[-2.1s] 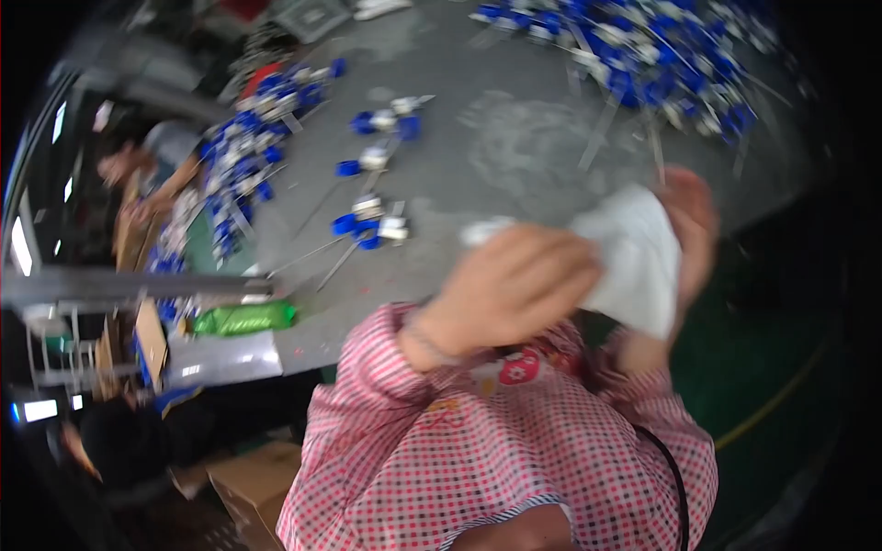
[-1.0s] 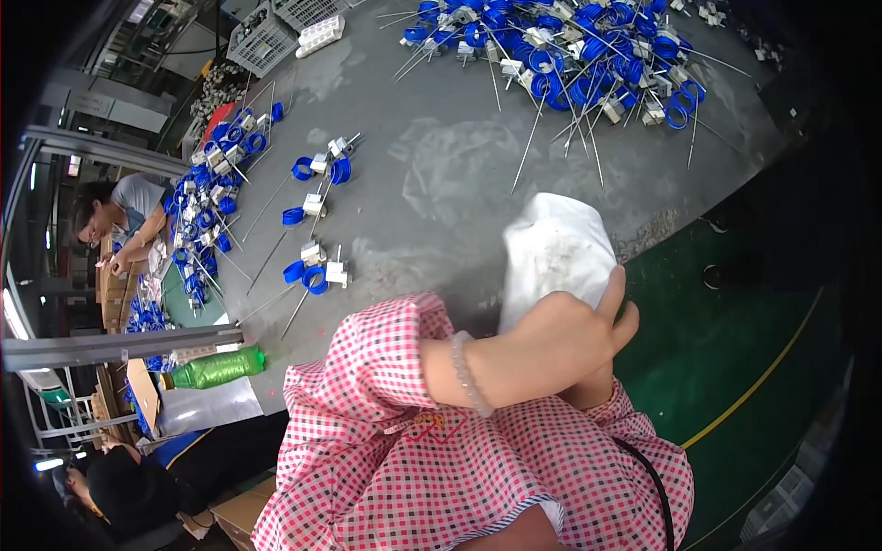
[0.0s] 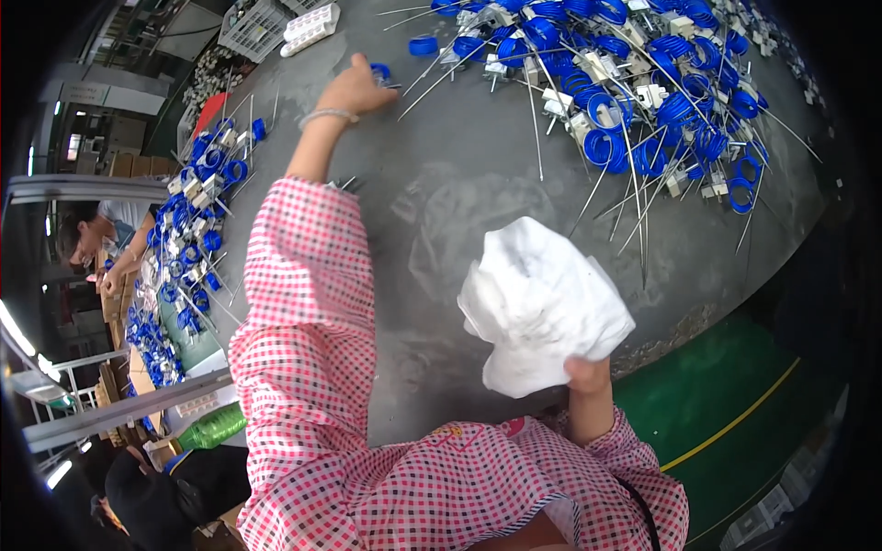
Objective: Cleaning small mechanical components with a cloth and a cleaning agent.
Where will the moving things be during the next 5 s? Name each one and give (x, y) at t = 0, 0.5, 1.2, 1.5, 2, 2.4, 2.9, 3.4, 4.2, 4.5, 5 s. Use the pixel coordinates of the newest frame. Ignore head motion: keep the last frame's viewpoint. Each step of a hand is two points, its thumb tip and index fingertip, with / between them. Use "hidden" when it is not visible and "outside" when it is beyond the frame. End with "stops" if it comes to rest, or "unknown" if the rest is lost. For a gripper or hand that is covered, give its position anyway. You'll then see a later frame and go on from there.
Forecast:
white cloth: (543, 303) (543, 318) (414, 473) (411, 468) (399, 488) (386, 471) (380, 457) (375, 461) (436, 422) (447, 450) (374, 447)
thermostat with blue coil and probe: (380, 77) (318, 320) (370, 455) (349, 433) (353, 440) (317, 432) (335, 437) (324, 432) (295, 430) (332, 442) (276, 423)
left hand: (392, 90)/(360, 64) (338, 369)/(313, 290) (410, 466)/(348, 451) (387, 450)/(331, 420) (373, 467)/(337, 412) (342, 460)/(310, 403) (352, 463)/(312, 404) (342, 456)/(309, 401) (323, 436)/(260, 418) (356, 440)/(275, 436) (343, 434)/(265, 431)
right hand: (572, 360)/(573, 279) (577, 353)/(556, 289) (418, 498)/(419, 459) (412, 483)/(411, 465) (387, 493)/(384, 483) (402, 491)/(404, 473) (374, 464)/(365, 454) (371, 468)/(357, 464) (498, 414)/(502, 374) (426, 453)/(435, 437) (385, 462)/(374, 455)

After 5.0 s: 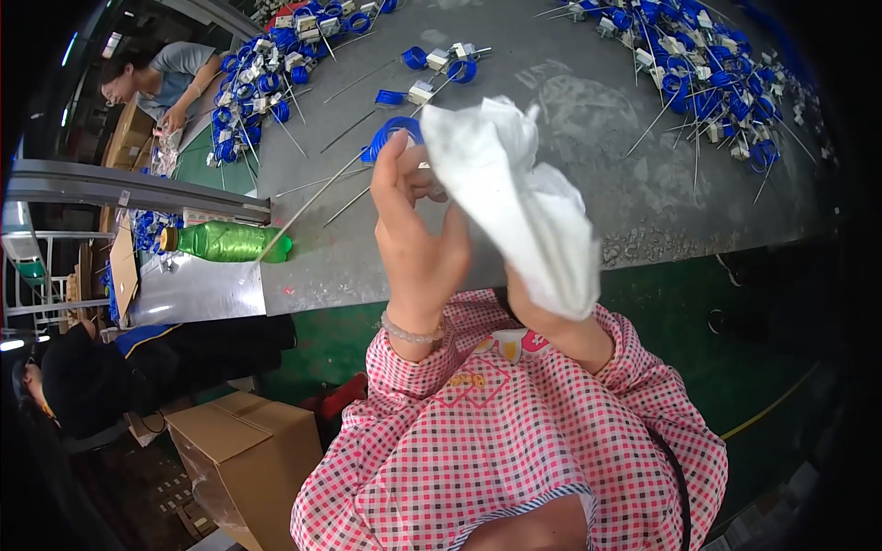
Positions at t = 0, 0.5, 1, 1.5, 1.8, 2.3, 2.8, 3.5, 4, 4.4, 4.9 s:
white cloth: (517, 200) (489, 204) (547, 165) (539, 199) (501, 158) (420, 256) (467, 194) (520, 292) (498, 310) (593, 205) (538, 197)
thermostat with blue coil and probe: (408, 143) (396, 145) (463, 185) (414, 157) (443, 205) (358, 248) (377, 240) (478, 244) (471, 274) (297, 290) (379, 266)
left hand: (470, 193)/(402, 135) (460, 199)/(394, 144) (471, 205)/(404, 151) (430, 180)/(362, 141) (442, 230)/(399, 186) (373, 309)/(319, 295) (389, 306)/(349, 280) (435, 293)/(440, 260) (423, 311)/(439, 296) (278, 318)/(267, 293) (325, 296)/(354, 274)
right hand: (506, 242)/(524, 199) (473, 249)/(479, 194) (506, 202)/(514, 163) (569, 178)/(567, 154) (561, 151)/(522, 126) (359, 253)/(341, 213) (444, 180)/(425, 164) (499, 266)/(485, 228) (497, 301)/(468, 247) (550, 198)/(539, 176) (517, 185)/(525, 127)

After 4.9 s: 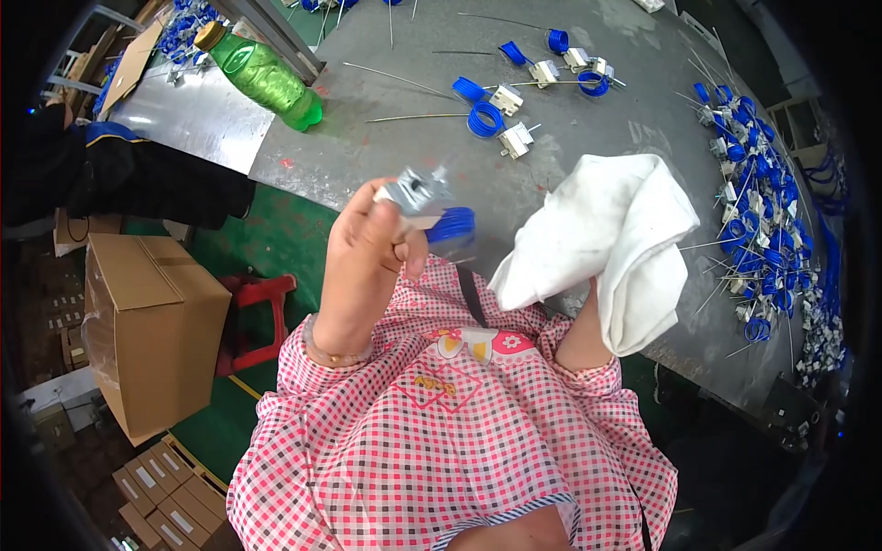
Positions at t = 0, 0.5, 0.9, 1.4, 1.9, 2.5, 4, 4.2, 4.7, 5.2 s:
white cloth: (609, 241) (571, 228) (543, 238) (685, 229) (685, 235) (685, 240) (555, 198) (519, 176) (499, 181) (533, 202)
thermostat with blue coil and probe: (413, 198) (465, 231) (485, 236) (431, 72) (602, 76) (548, 68) stops
thermostat with blue coil and probe: hidden hidden hidden hidden hidden (695, 106) (519, 217) (500, 218) (461, 220) (453, 181)
left hand: (376, 200)/(411, 194) (468, 264)/(446, 198) (497, 267)/(485, 203) (480, 92)/(456, 45) (644, 92)/(646, 81) (687, 111)/(701, 107) (525, 224)/(545, 170) (489, 212)/(492, 158) (472, 213)/(462, 162) (437, 199)/(449, 144)
right hand: (599, 219)/(639, 183) (591, 217)/(593, 171) (521, 257)/(524, 229) (714, 243)/(712, 208) (708, 262)/(706, 222) (701, 285)/(703, 239) (541, 236)/(556, 185) (467, 291)/(519, 179) (497, 233)/(510, 199) (563, 227)/(553, 209)

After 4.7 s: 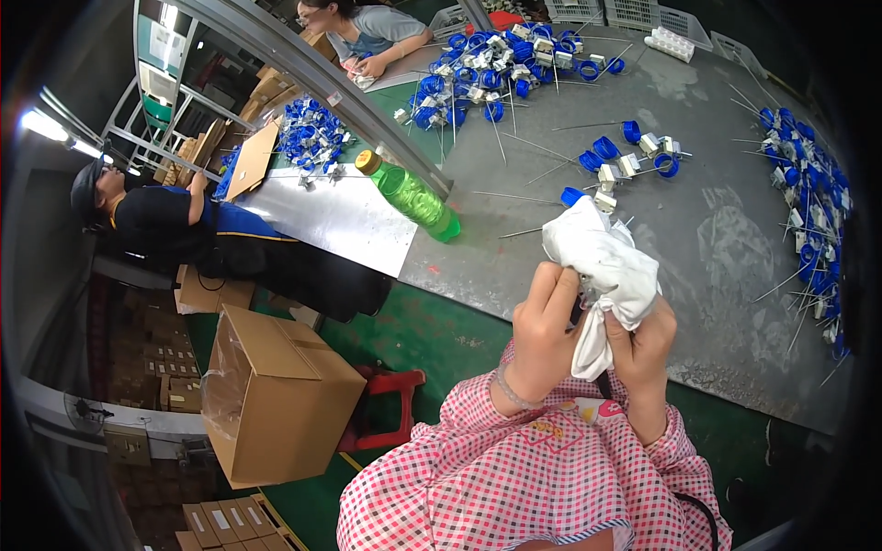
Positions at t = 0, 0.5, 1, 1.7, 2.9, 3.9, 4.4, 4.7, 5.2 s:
white cloth: (604, 273) (631, 285) (610, 274) (668, 261) (632, 269) (616, 251) (651, 245) (614, 274) (648, 273)
thermostat with blue coil and probe: (580, 306) (572, 277) (565, 280) (583, 274) (566, 274) (573, 260) (568, 257) (559, 275) (552, 249)
left hand: (588, 300)/(577, 262) (562, 292)/(567, 250) (580, 298)/(562, 252) (589, 300)/(579, 247) (567, 282)/(560, 258) (573, 279)/(564, 242) (566, 275)/(559, 235) (569, 282)/(565, 255) (552, 268)/(545, 239)
right hand: (605, 312)/(612, 285) (655, 300)/(646, 287) (597, 330)/(610, 293) (675, 314)/(675, 281) (641, 297)/(634, 268) (627, 291)/(633, 259) (671, 278)/(670, 252) (622, 320)/(632, 282) (669, 299)/(663, 287)

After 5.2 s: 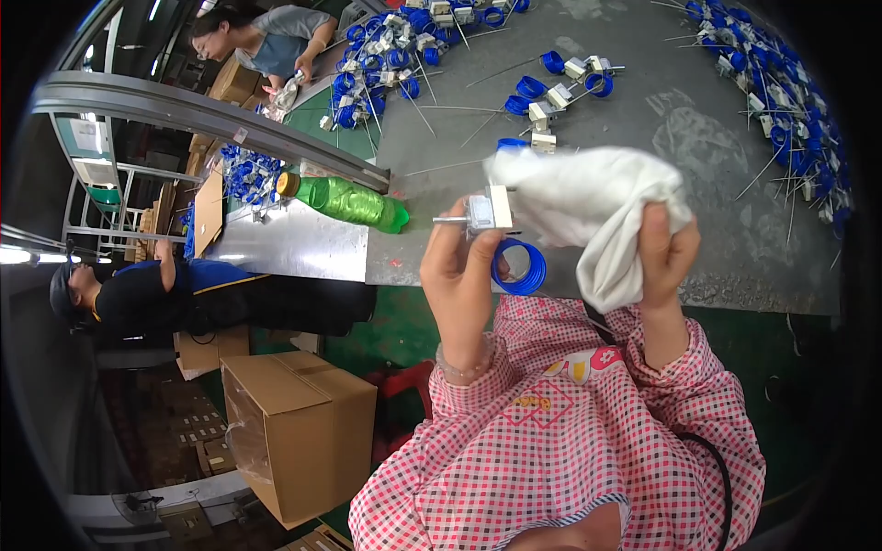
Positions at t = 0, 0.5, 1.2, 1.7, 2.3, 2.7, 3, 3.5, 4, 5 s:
white cloth: (595, 207) (609, 208) (596, 183) (595, 181) (545, 209) (552, 217) (553, 234) (565, 212) (548, 226) (547, 218)
thermostat with blue coil and probe: (489, 212) (466, 209) (415, 224) (413, 237) (521, 237) (526, 249) (459, 223) (458, 231) (492, 249) (448, 232)
left hand: (495, 232)/(479, 204) (473, 230)/(453, 197) (405, 244)/(392, 199) (385, 260)/(407, 188) (530, 248)/(501, 216) (527, 243)/(511, 234) (478, 225)/(435, 202) (466, 253)/(427, 206) (501, 243)/(460, 227) (456, 251)/(418, 204)
right hand: (628, 229)/(618, 217) (629, 222)/(619, 206) (680, 177)/(650, 134) (642, 176)/(610, 148) (562, 239)/(551, 213) (567, 261)/(560, 224) (580, 266)/(576, 231) (580, 248)/(581, 218) (544, 286)/(541, 249) (544, 265)/(542, 233)

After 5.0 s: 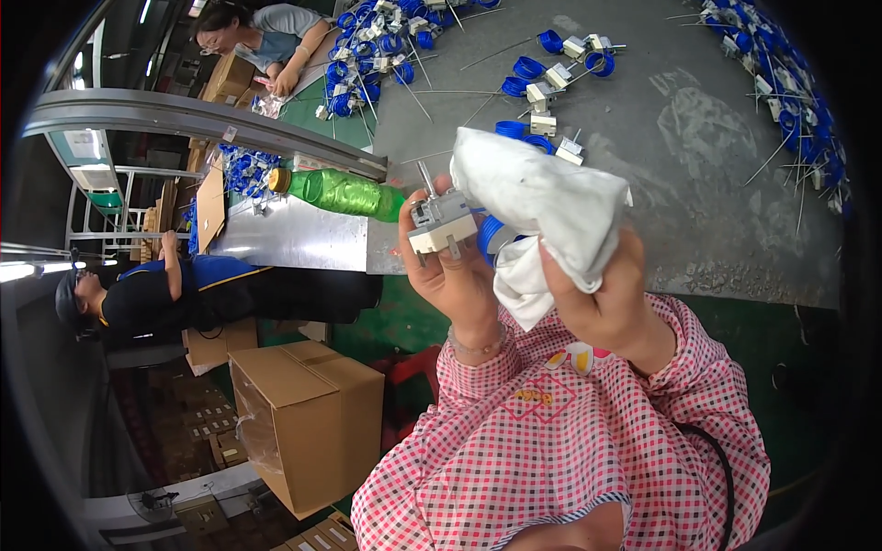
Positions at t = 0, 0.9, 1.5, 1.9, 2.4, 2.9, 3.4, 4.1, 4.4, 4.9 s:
white cloth: (544, 209) (562, 198) (520, 227) (575, 197) (541, 202) (636, 167) (609, 194) (631, 199) (622, 175) (577, 213)
thermostat with blue coil and probe: (442, 223) (447, 212) (452, 213) (456, 214) (470, 206) (501, 198) (495, 190) (457, 207) (485, 245) (523, 249)
left hand: (449, 244)/(412, 194) (451, 221)/(415, 187) (471, 216)/(427, 191) (462, 223)/(424, 189) (489, 214)/(446, 186) (510, 213)/(473, 181) (505, 211)/(467, 174) (474, 219)/(444, 183) (490, 263)/(485, 205) (521, 274)/(498, 206)
right hand: (542, 259)/(539, 226) (570, 245)/(575, 210) (525, 307)/(518, 277) (583, 228)/(582, 197) (528, 266)/(526, 228) (654, 200)/(662, 159) (652, 225)/(644, 193) (679, 228)/(679, 169) (647, 185)/(630, 136) (570, 240)/(562, 206)

